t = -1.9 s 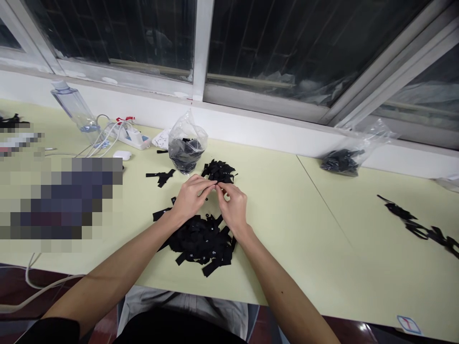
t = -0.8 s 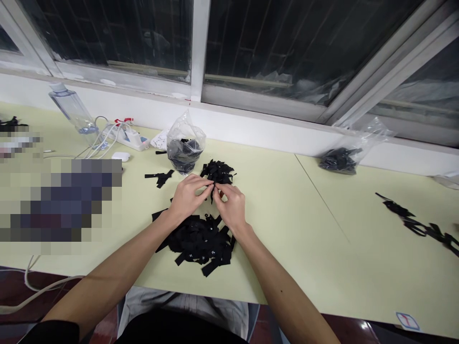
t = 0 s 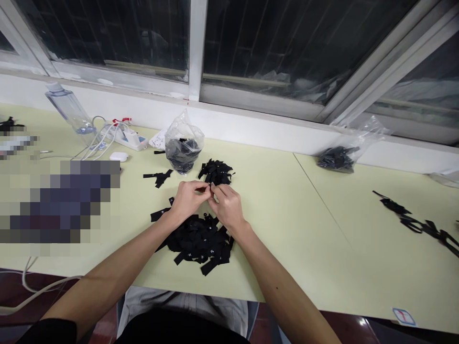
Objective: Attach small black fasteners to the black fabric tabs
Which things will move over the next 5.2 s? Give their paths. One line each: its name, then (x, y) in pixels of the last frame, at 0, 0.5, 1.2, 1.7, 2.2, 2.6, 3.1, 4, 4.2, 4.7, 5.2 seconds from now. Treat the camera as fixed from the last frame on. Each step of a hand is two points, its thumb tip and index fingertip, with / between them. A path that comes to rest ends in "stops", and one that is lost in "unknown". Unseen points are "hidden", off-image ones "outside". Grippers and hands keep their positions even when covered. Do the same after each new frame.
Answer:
black fabric tab: (211, 188) (211, 190) (215, 190) (216, 194) (214, 195) (204, 197) (205, 193) (214, 192) (214, 192) (215, 190) (225, 186)
left hand: (210, 190)/(213, 193) (211, 186)/(213, 192) (210, 191)/(214, 196) (207, 196)/(214, 201) (208, 195)/(213, 200) (209, 189)/(211, 190) (209, 186)/(211, 184) (215, 194)/(221, 179) (215, 194)/(222, 180) (212, 188)/(219, 175) (211, 196)/(213, 197)
right hand: (210, 193)/(207, 191) (214, 189)/(212, 193) (223, 188)/(218, 190) (220, 194)/(217, 198) (220, 198)/(218, 203) (225, 194)/(219, 200) (220, 198)/(216, 202) (216, 190)/(218, 187) (216, 189)/(218, 187) (218, 186)/(222, 187) (227, 180)/(233, 184)

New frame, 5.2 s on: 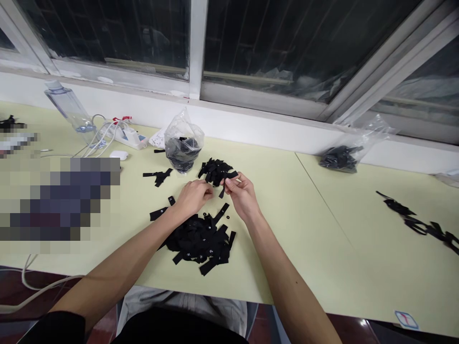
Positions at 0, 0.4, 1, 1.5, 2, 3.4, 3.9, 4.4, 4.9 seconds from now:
black fabric tab: (225, 185) (220, 191) (212, 195) (213, 194) (212, 193) (213, 195) (239, 177) hidden hidden
left hand: (211, 195)/(213, 196) (207, 191)/(210, 194) (213, 186)/(213, 186) (213, 188)/(214, 185) (212, 186)/(213, 185) (212, 188)/(215, 188) (209, 186)/(216, 183) (204, 182)/(212, 177) (213, 191)/(221, 188)
right hand: (227, 180)/(234, 184) (221, 184)/(230, 187) (214, 189)/(221, 190) (215, 189)/(221, 190) (215, 190)/(218, 191) (214, 189)/(217, 192) (242, 175)/(242, 179) (237, 182)/(234, 181) (228, 207)/(226, 212)

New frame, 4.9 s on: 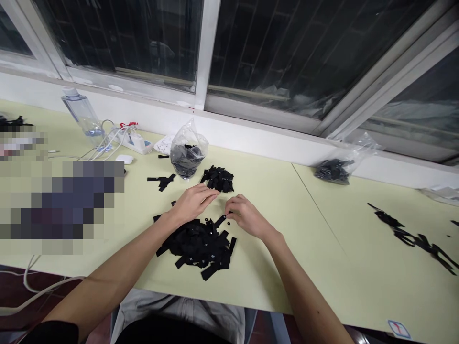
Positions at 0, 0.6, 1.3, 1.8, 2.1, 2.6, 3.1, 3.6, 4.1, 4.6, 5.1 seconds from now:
black fabric tab: (221, 220) (215, 191) (209, 203) (215, 194) (216, 193) (217, 194) (215, 195) (216, 195) (213, 202) (216, 203) (215, 199)
left hand: (216, 198)/(223, 195) (214, 193)/(215, 192) (209, 188)/(211, 186) (214, 192)/(217, 191) (213, 194)/(219, 191) (214, 197)/(221, 192) (213, 195)/(219, 192) (213, 197)/(219, 194) (214, 199)/(219, 197) (214, 205)/(214, 204) (212, 200)/(216, 200)
right hand: (229, 214)/(227, 218) (218, 191)/(216, 192) (212, 203)/(208, 201) (216, 197)/(212, 196) (217, 196)/(213, 196) (220, 196)/(215, 196) (219, 196)/(214, 197) (219, 198)/(213, 198) (219, 199)/(214, 201) (218, 204)/(215, 206) (218, 203)/(214, 205)

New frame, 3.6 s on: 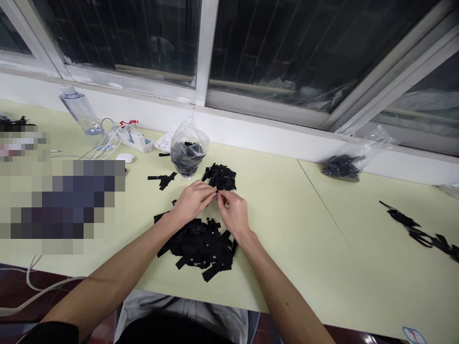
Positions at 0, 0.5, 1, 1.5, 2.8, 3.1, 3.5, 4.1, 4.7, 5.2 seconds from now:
black fabric tab: (217, 194) (214, 201) (217, 202) (216, 198) (220, 201) (218, 204) (216, 202) (219, 197) (217, 192) (220, 192)
left hand: (214, 195)/(221, 192) (216, 198)/(220, 195) (215, 203)/(216, 203) (213, 198)/(217, 199) (209, 200)/(220, 202) (204, 203)/(221, 202) (205, 202)/(216, 204) (210, 199)/(220, 199) (212, 193)/(220, 189) (213, 193)/(217, 191)
right hand: (221, 196)/(215, 197) (220, 198)/(215, 199) (219, 202)/(216, 205) (220, 202)/(216, 204) (230, 205)/(230, 211) (233, 201)/(224, 198) (225, 204)/(216, 205) (228, 201)/(218, 200) (218, 201)/(220, 200) (230, 194)/(224, 196)

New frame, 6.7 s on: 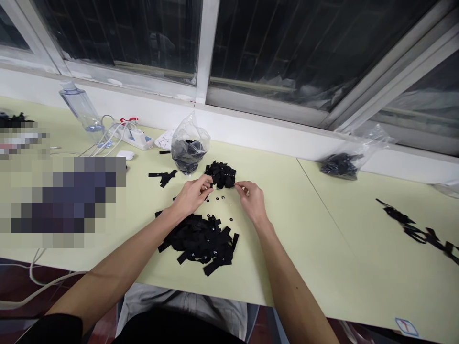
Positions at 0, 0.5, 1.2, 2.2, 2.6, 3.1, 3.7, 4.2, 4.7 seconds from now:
black fabric tab: (214, 185) (213, 188) (217, 192) (217, 195) (218, 195) (216, 195) (217, 196) (216, 195) (211, 189)
left hand: (213, 190)/(214, 185) (214, 191)/(219, 186) (219, 196)/(223, 181) (221, 198)/(225, 182) (221, 198)/(225, 182) (218, 190)/(221, 186) (219, 192)/(220, 189) (216, 189)/(219, 187) (215, 185)/(216, 184)
right hand: (237, 186)/(234, 186) (223, 198)/(222, 200) (223, 190)/(224, 190) (221, 189)/(224, 189) (221, 189)/(223, 191) (221, 190)/(222, 189) (222, 190)/(223, 189) (221, 189)/(220, 189) (224, 193)/(220, 192)

